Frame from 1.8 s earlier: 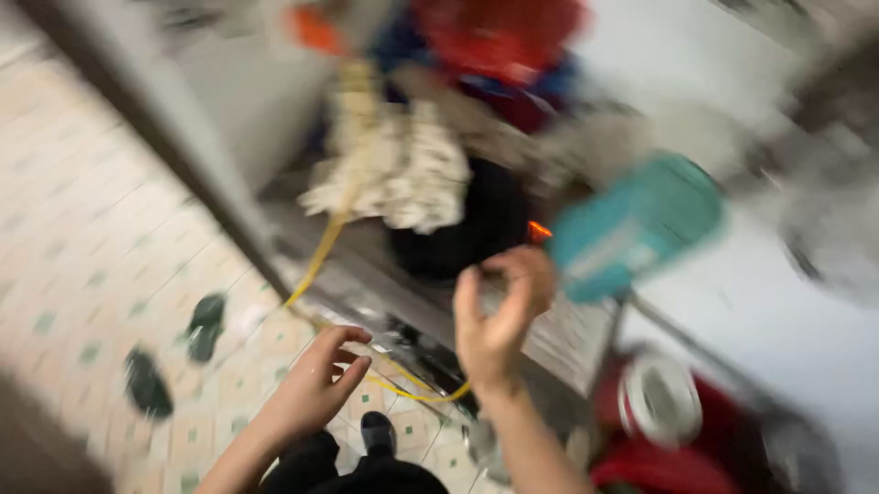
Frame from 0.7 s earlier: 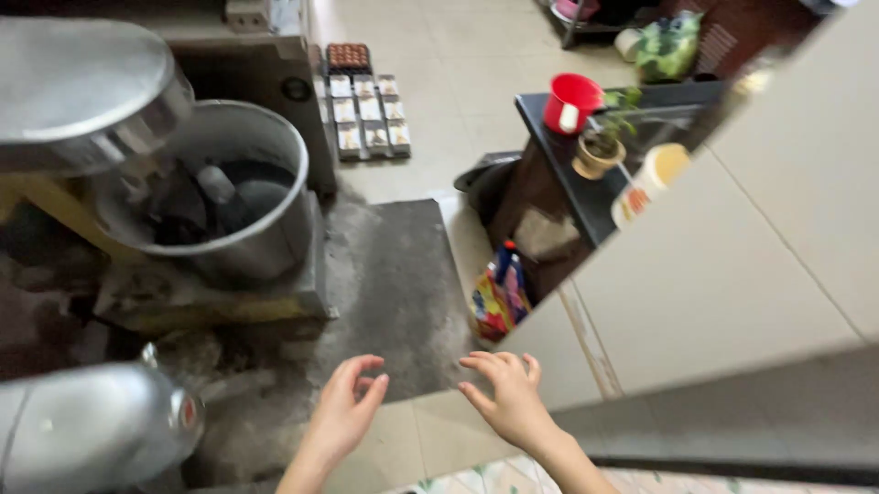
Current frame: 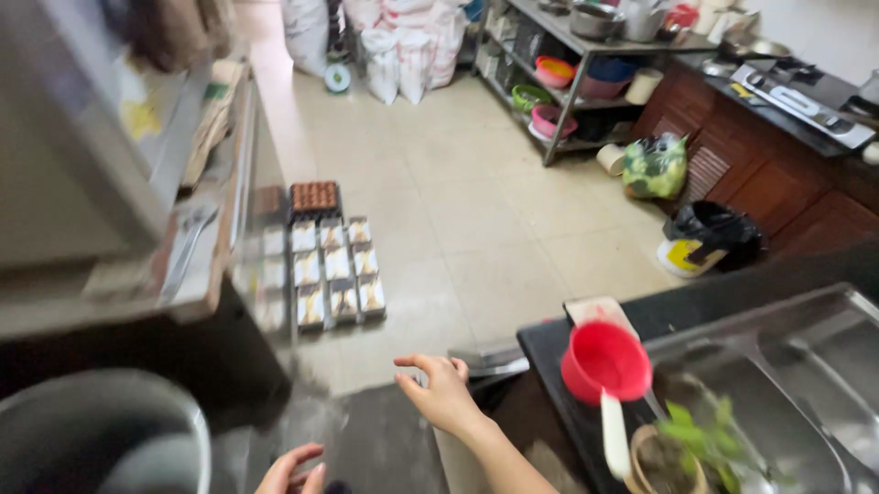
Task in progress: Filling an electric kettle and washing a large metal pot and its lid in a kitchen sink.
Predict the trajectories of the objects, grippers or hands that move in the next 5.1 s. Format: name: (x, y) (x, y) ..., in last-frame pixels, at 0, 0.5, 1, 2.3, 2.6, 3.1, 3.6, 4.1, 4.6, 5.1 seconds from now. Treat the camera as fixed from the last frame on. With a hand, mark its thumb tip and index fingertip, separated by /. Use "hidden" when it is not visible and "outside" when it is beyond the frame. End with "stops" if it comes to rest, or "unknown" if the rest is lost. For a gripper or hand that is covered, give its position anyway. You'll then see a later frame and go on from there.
round dark cutting board: hidden (553, 3) (553, 3) (553, 3) (553, 3) (553, 3) (553, 3) (553, 3) (544, 24) (532, 49)
cleaver with wooden handle: hidden hidden hidden (570, 6) (570, 6) (570, 6) (570, 3) outside (518, 19) (540, 27)
left hand: (321, 469)/(317, 449) (382, 209)/(385, 206) (456, 102)/(458, 106) outside outside outside (540, 12)/(539, 12) (527, 1)/(529, 4) unknown
right hand: (403, 378)/(400, 369) (485, 195)/(489, 195) (558, 185)/(568, 190) (535, 15)/(534, 19) outside outside (556, 3)/(563, 9) outside (494, 17)/(500, 21) (514, 27)/(518, 32)

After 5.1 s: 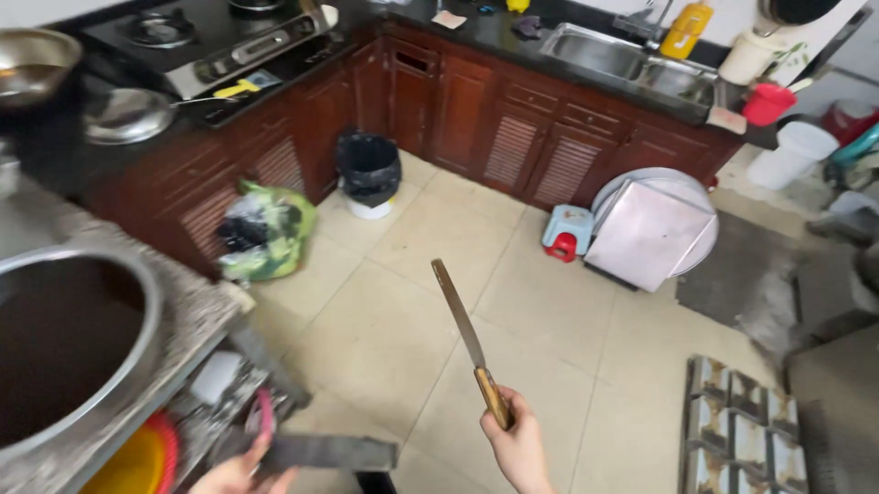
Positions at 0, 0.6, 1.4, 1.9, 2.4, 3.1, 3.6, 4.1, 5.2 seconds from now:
round dark cutting board: (309, 453) (428, 119) outside outside outside outside stops
cleaver with wooden handle: (467, 333) (549, 205) outside outside outside hidden hidden hidden hidden
left hand: (271, 455)/(287, 415) (398, 118)/(414, 113) outside outside (418, 19)/(421, 23) (377, 56)/(375, 58) (398, 112)/(389, 120) (405, 145)/(396, 152) (354, 152)/(360, 162)
right hand: (489, 420)/(494, 394) (560, 242)/(545, 241) (480, 27)/(482, 23) outside (441, 3)/(442, 3) (387, 10)/(387, 6) (382, 72)/(365, 69) (383, 92)/(372, 97) (314, 126)/(295, 111)

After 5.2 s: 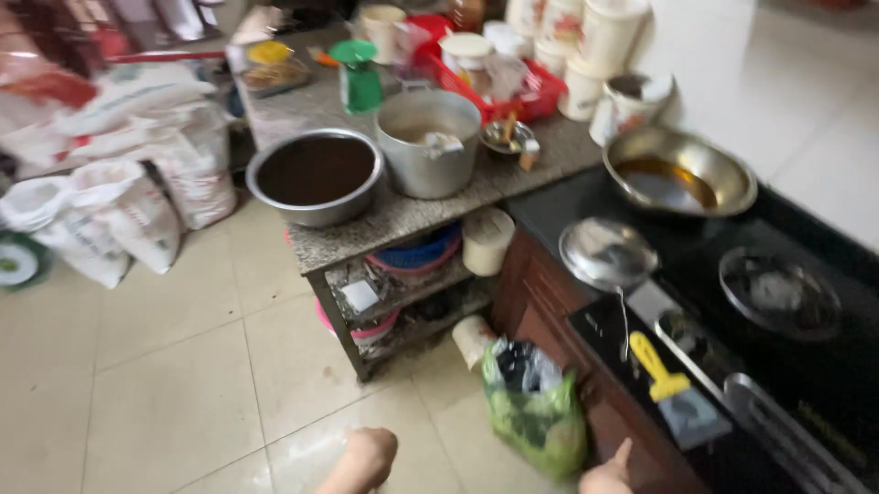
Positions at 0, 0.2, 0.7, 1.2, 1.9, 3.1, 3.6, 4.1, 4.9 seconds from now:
left hand: (406, 465)/(393, 469) (417, 443)/(418, 438) outside outside unknown
right hand: (550, 462)/(609, 452) outside outside outside unknown

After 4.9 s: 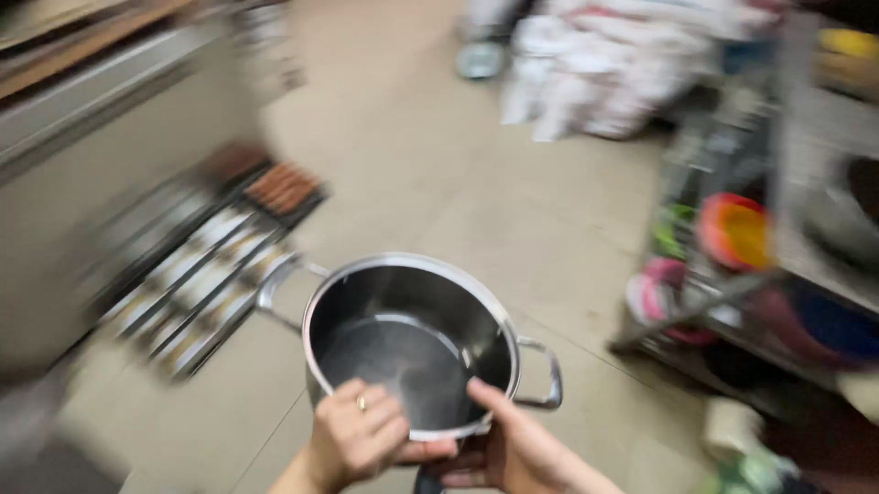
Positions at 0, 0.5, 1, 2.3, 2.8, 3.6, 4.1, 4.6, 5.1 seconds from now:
shiny steel two-handled pot: (409, 350) (610, 201) (698, 120) (861, 132) outside stops
metal tray of shredded food: (852, 75) (852, 75) (852, 75) (859, 58) (861, 48) outside outside stops
left hand: (448, 431)/(390, 439) (540, 220)/(545, 200) (595, 67)/(601, 70) (800, 76)/(799, 80) (800, 57)/(799, 61) (866, 43)/(864, 46) outside outside outside
right hand: (478, 385)/(436, 418) (594, 276)/(592, 282) (681, 157)/(673, 161) (859, 121)/(843, 132) outside outside outside outside outside

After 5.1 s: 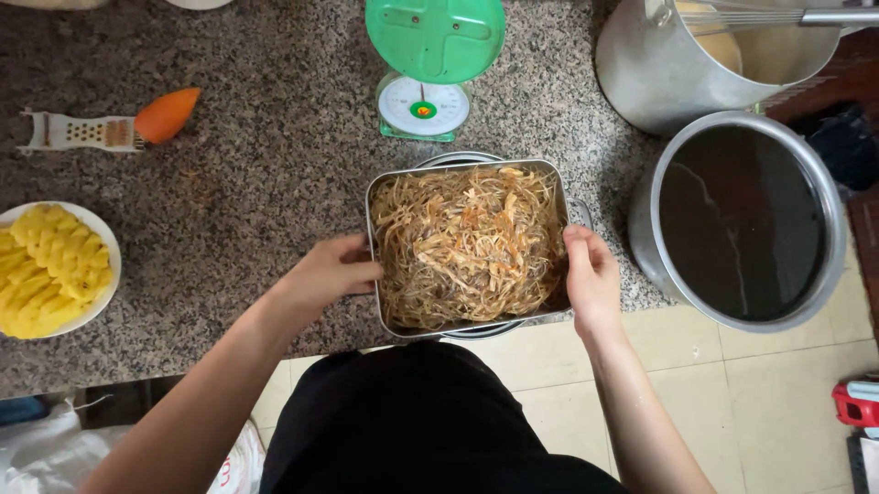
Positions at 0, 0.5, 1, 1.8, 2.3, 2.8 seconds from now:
shiny steel two-handled pot: (470, 247) (470, 247) (479, 240) (620, 482) outside outside
metal tray of shredded food: (470, 247) (302, 266) (186, 238) (356, 331) hidden hidden
left hand: (386, 268)/(380, 241) (235, 316)/(255, 290) (177, 307)/(185, 286) (489, 442)/(517, 424) outside outside
right hand: (568, 228)/(563, 225) (480, 213)/(461, 202) (487, 308)/(484, 307) outside outside outside

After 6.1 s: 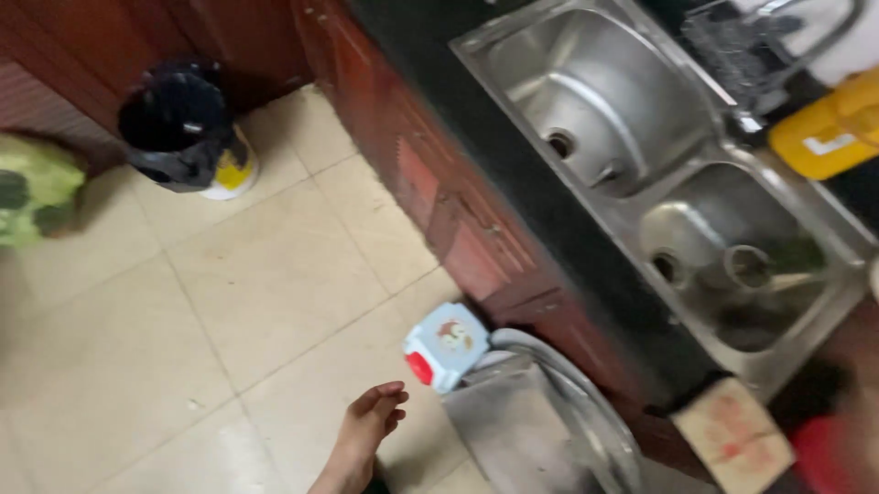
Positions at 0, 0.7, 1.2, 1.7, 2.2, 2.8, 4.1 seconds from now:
louvered wooden cabinet door: (419, 178) (416, 181) (377, 156) (367, 152) (357, 138) (352, 143) (348, 145)
louvered wooden cabinet door: (478, 263) (478, 263) (478, 263) (478, 263) (478, 263) (485, 267) (442, 243)
large aluminum pot: hidden hidden (435, 162) (435, 162) (431, 157) (412, 203) (347, 260)
round aluminum pot lid: hidden hidden (432, 146) (432, 146) (430, 137) (410, 187) (329, 182)
left hand: (391, 396)/(406, 388) (365, 244)/(371, 242) (337, 188)/(345, 185) (313, 159)/(324, 164) (312, 154)/(312, 152) (304, 151)/(314, 155) (330, 202)/(326, 191)
right hand: (791, 339)/(773, 322) (422, 211)/(437, 211) (325, 228)/(343, 218) (438, 205)/(438, 206) (455, 186)/(451, 187) (414, 233)/(420, 232) (354, 332)/(363, 325)

